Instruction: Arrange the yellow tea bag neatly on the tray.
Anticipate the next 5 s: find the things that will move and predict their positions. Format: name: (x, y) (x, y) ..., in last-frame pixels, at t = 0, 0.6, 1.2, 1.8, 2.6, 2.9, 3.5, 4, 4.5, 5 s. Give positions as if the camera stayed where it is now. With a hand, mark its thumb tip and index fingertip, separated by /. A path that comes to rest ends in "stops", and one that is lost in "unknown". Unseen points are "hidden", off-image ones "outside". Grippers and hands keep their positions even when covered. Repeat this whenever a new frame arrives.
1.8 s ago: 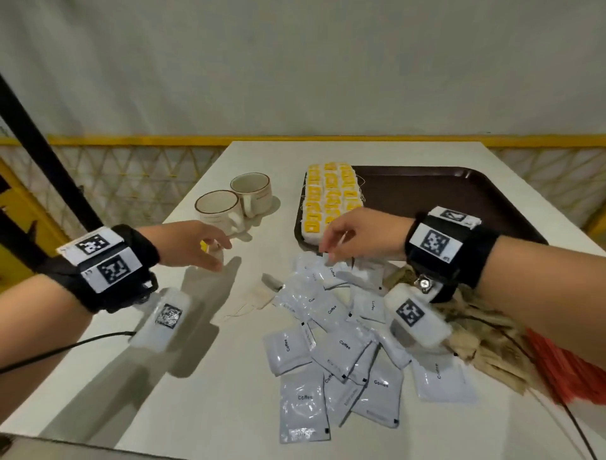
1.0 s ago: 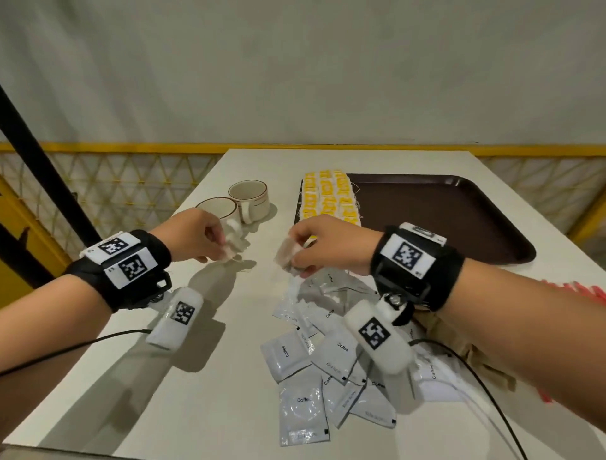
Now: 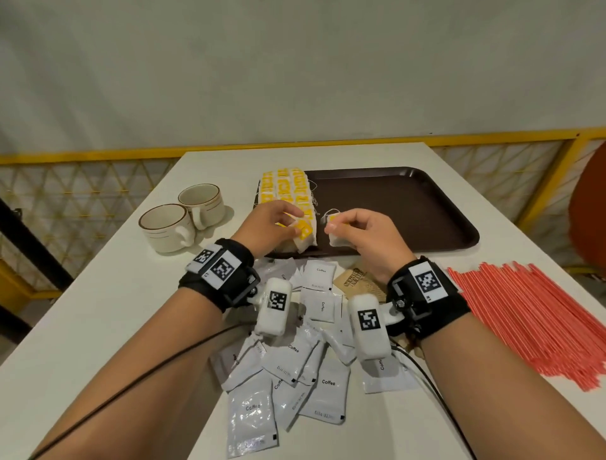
yellow-tagged tea bag: (303, 233) (286, 223) (263, 237) (261, 237) hidden hidden (265, 239) (263, 234) hidden hidden
yellow-tagged tea bag: (336, 230) (339, 227) (286, 228) (283, 232) (297, 241) (297, 239) (286, 236) (283, 238) (275, 236) (288, 240)
left hand: (299, 230)/(303, 219) (282, 214)/(288, 208) (262, 244)/(269, 244) (260, 242)/(266, 244) (277, 242)/(294, 250) (278, 239)/(295, 246) (264, 232)/(272, 231) (261, 231)/(262, 223) (272, 243)/(270, 233) (284, 238)/(284, 230)
right hand: (327, 228)/(330, 224) (337, 222)/(340, 217) (282, 215)/(284, 215) (276, 220)/(279, 221) (310, 243)/(300, 248) (310, 239)/(300, 243) (301, 220)/(298, 229) (282, 237)/(269, 222) (280, 237)/(275, 221) (307, 231)/(306, 225)

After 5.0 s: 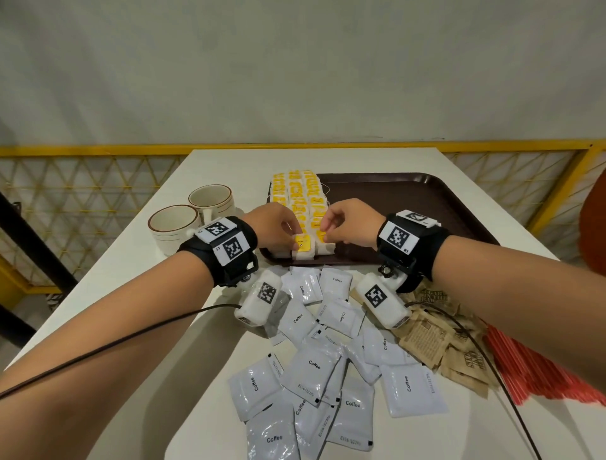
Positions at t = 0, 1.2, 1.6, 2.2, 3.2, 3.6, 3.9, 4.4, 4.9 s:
left hand: (299, 244)/(300, 237) (277, 232)/(276, 230) (280, 227)/(279, 225) (286, 202)/(288, 200) (312, 200)/(306, 201) (281, 181)/(276, 187) (278, 197)/(277, 200) (274, 193)/(273, 190) (282, 196)/(290, 187)
right hand: (323, 238)/(322, 232) (325, 244)/(336, 235) (325, 245)/(333, 240) (333, 212)/(327, 211) (321, 202)/(317, 200) (326, 188)/(325, 189) (321, 195)/(320, 201) (324, 191)/(327, 195) (327, 206)/(326, 201)

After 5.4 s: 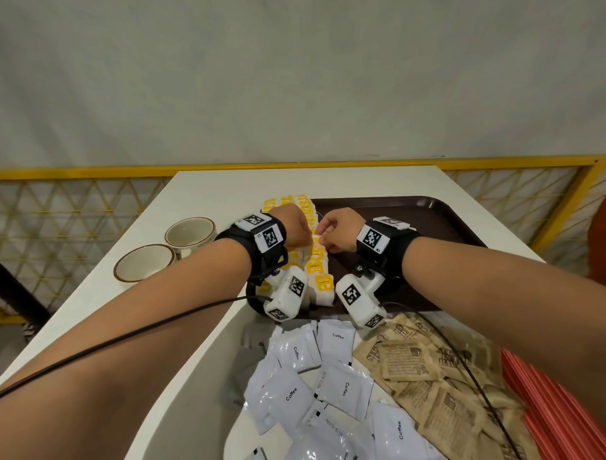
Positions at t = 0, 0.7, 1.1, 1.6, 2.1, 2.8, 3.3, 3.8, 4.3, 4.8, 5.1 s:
left hand: (312, 239)/(308, 238) (307, 235)/(298, 236) (309, 228)/(299, 228) (312, 243)/(299, 245) (314, 248)/(306, 250) (312, 260)/(295, 253) (308, 261)/(304, 259) (313, 256)/(314, 252) (316, 266)/(308, 264) (311, 257)/(309, 261) (247, 228)/(260, 228)
right hand: (324, 240)/(318, 236) (324, 253)/(321, 240) (327, 245)/(329, 240) (332, 260)/(330, 253) (331, 265)/(329, 257) (327, 279)/(327, 264) (322, 282)/(326, 267) (329, 283)/(332, 268) (319, 290)/(329, 278) (316, 299)/(318, 291) (337, 253)/(327, 246)

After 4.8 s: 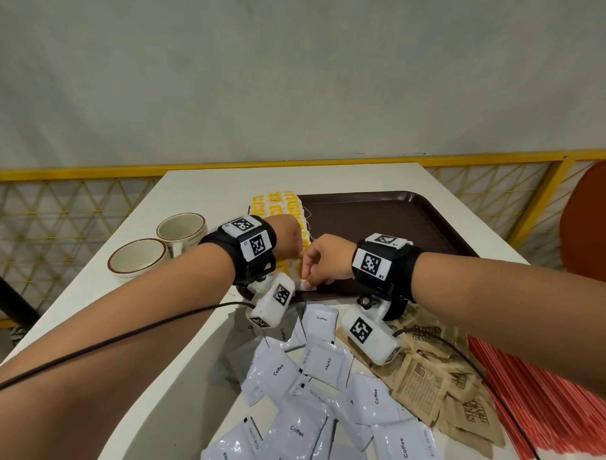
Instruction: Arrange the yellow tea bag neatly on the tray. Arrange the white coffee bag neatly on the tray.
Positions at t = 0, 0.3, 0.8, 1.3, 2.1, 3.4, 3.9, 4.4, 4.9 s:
bunch of white coffee sachets: (296, 429) (296, 429) (296, 429) (316, 443) (311, 370) (331, 276) (341, 281) (334, 285) (331, 277)
small bunch of white coffee sachets: hidden hidden hidden outside (254, 421) (305, 288) (315, 294) (311, 293) (307, 295)
left hand: (297, 248)/(295, 253) (235, 222)/(248, 221) (242, 241)/(249, 235) outside (239, 438)/(252, 416) (311, 290)/(319, 278) (309, 292)/(321, 283) (300, 287)/(316, 288) (300, 290)/(318, 295)
right hand: (302, 286)/(303, 278) (321, 243)/(312, 237) (308, 248)/(306, 244) outside/(308, 456) (304, 420)/(292, 399) (331, 278)/(307, 278) (336, 311)/(337, 295) (332, 307)/(319, 285) (330, 294)/(321, 295)

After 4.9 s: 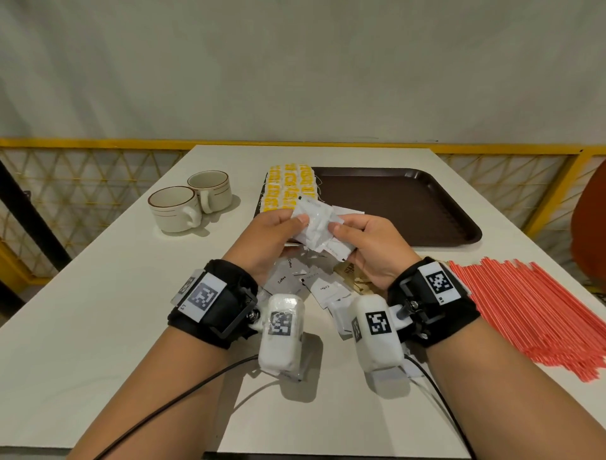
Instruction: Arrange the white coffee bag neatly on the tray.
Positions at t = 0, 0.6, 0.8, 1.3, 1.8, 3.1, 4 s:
bunch of white coffee sachets: (335, 230) (346, 211) (346, 211) (346, 211) (339, 215) (324, 234) (324, 234)
small bunch of white coffee sachets: (311, 221) (273, 207) (294, 216) (275, 195) (227, 212) (280, 216) (277, 213)
left hand: (305, 216)/(319, 221) (280, 214)/(285, 206) (295, 223)/(293, 209) (277, 201)/(270, 197) (224, 186)/(227, 188) (300, 212)/(311, 208) (310, 212)/(314, 201)
right hand: (330, 226)/(322, 226) (349, 213)/(343, 209) (350, 212)/(342, 209) (349, 213)/(342, 208) (342, 215)/(336, 213) (313, 239)/(313, 233) (317, 235)/(317, 227)

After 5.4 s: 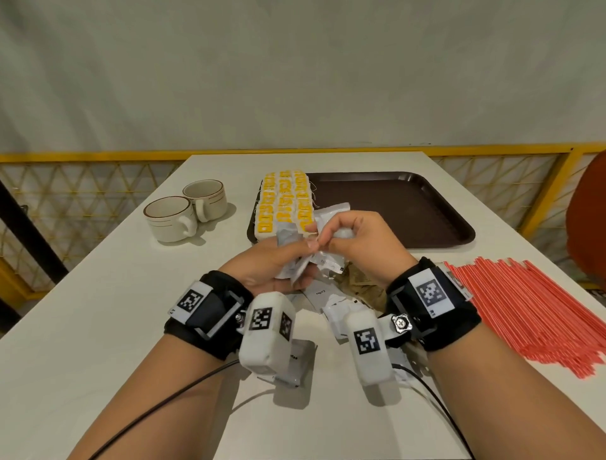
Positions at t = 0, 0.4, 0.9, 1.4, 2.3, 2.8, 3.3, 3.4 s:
bunch of white coffee sachets: (330, 233) (335, 232) (335, 217) (324, 228) (283, 237) (288, 245) (286, 234) (285, 234)
small bunch of white coffee sachets: (293, 250) (276, 238) (278, 237) (296, 250) (262, 222) (273, 226) (282, 228) (282, 229)
left hand: (321, 243)/(321, 247) (306, 222)/(295, 229) (296, 220)/(301, 216) (321, 242)/(332, 242) (295, 222)/(289, 212) (304, 230)/(313, 222) (273, 194)/(303, 207) (273, 191)/(301, 203)
right hand: (318, 245)/(319, 245) (335, 234)/(320, 216) (335, 223)/(345, 189) (320, 237)/(320, 218) (287, 238)/(303, 237) (285, 277)/(264, 199) (275, 260)/(260, 208) (276, 259)/(255, 199)

